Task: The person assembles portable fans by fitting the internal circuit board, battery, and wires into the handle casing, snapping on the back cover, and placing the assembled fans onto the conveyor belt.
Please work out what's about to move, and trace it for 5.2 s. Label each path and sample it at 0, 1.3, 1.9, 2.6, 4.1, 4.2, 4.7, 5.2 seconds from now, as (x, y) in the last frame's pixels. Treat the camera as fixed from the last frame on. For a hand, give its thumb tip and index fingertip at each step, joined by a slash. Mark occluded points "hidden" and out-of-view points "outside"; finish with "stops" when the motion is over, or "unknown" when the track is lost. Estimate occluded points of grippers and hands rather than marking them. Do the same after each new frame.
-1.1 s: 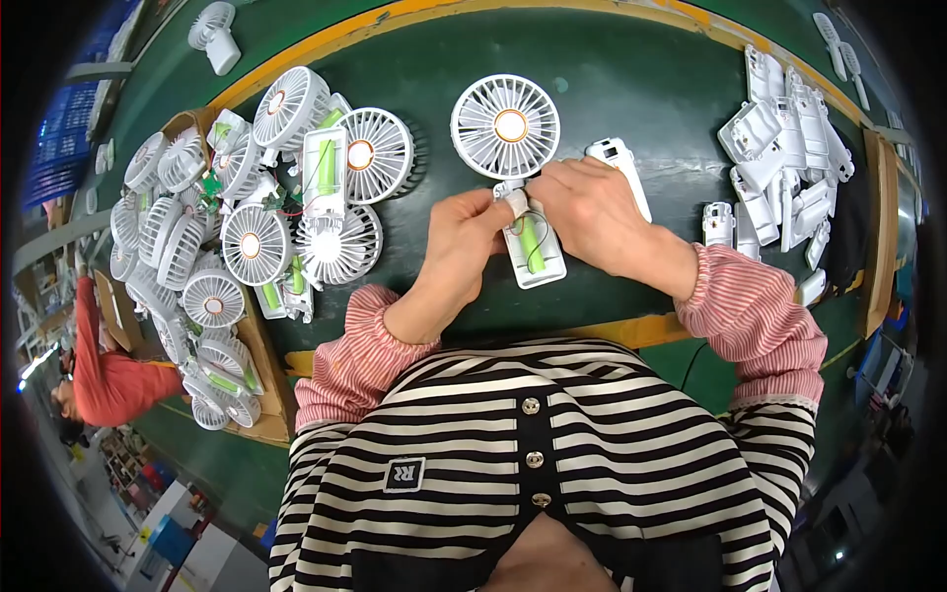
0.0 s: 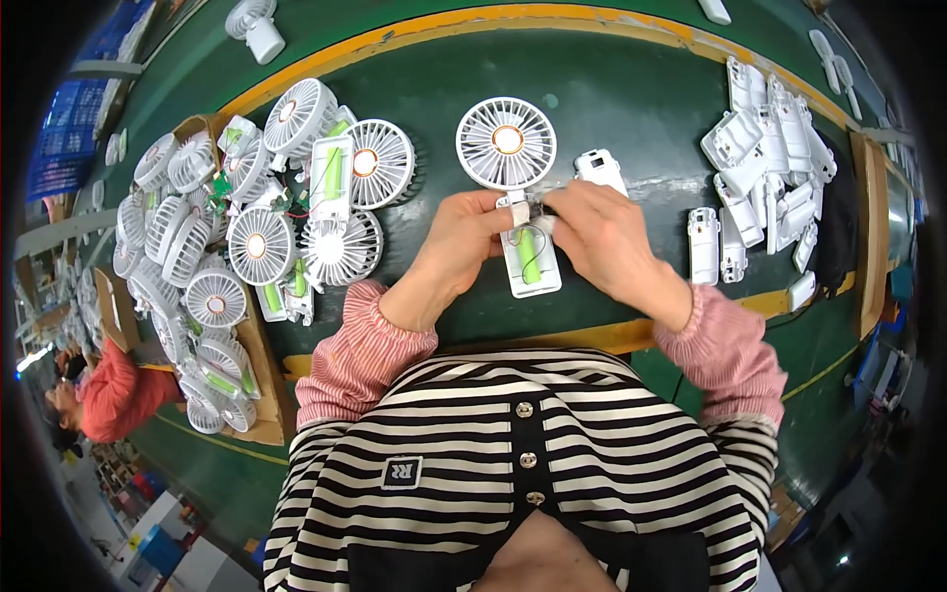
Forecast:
white plastic handle back cover: (604, 179) (604, 179) (601, 191) (603, 203) (528, 241) (528, 241) (537, 240) (538, 242)
left hand: (521, 208)/(533, 207) (514, 210)/(526, 206) (510, 219)/(527, 205) (487, 180)/(526, 191) (520, 192)/(536, 196) (521, 192)/(537, 196) (518, 193)/(536, 192) (524, 201)/(540, 194)
right hand: (562, 223)/(556, 202) (560, 268)/(532, 240) (607, 227)/(621, 186) (604, 234)/(626, 188) (534, 268)/(549, 211) (532, 266)/(548, 212) (529, 246)/(524, 234) (521, 244)/(516, 228)

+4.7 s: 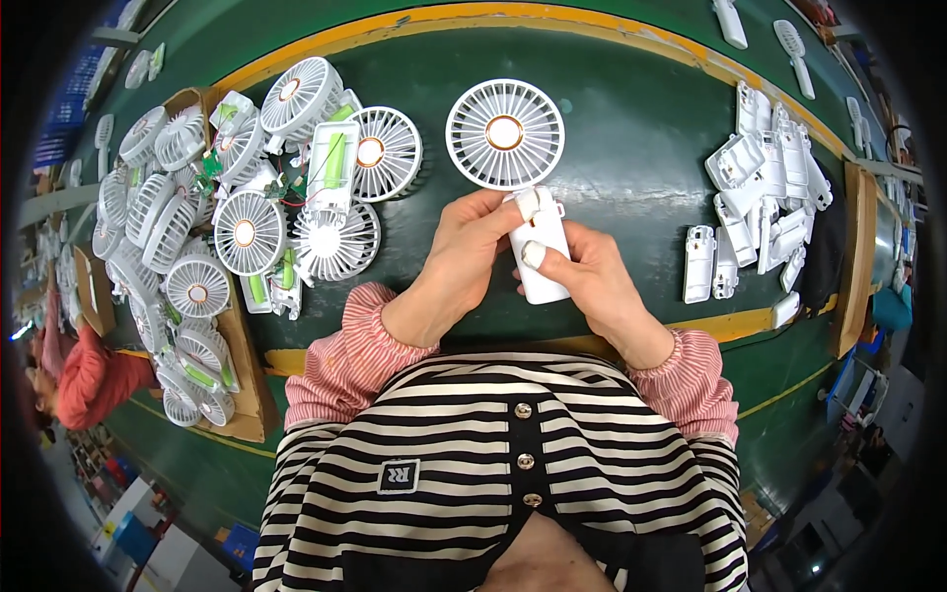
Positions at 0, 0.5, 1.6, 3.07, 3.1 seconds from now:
white handheld fan with green battery: (519, 184) (521, 188) outside outside outside
white plastic handle back cover: (542, 247) (543, 250) outside outside outside
white fan with loose circuit board and casing: hidden hidden outside (610, 85) (602, 90)
left hand: (526, 198)/(542, 198) (532, 207)/(547, 201) (522, 202)/(529, 193) (557, 213)/(572, 168) (563, 235)/(572, 177)
right hand: (531, 252)/(525, 239) (525, 251)/(519, 233) outside (681, 68)/(612, 21) (666, 68)/(600, 25)

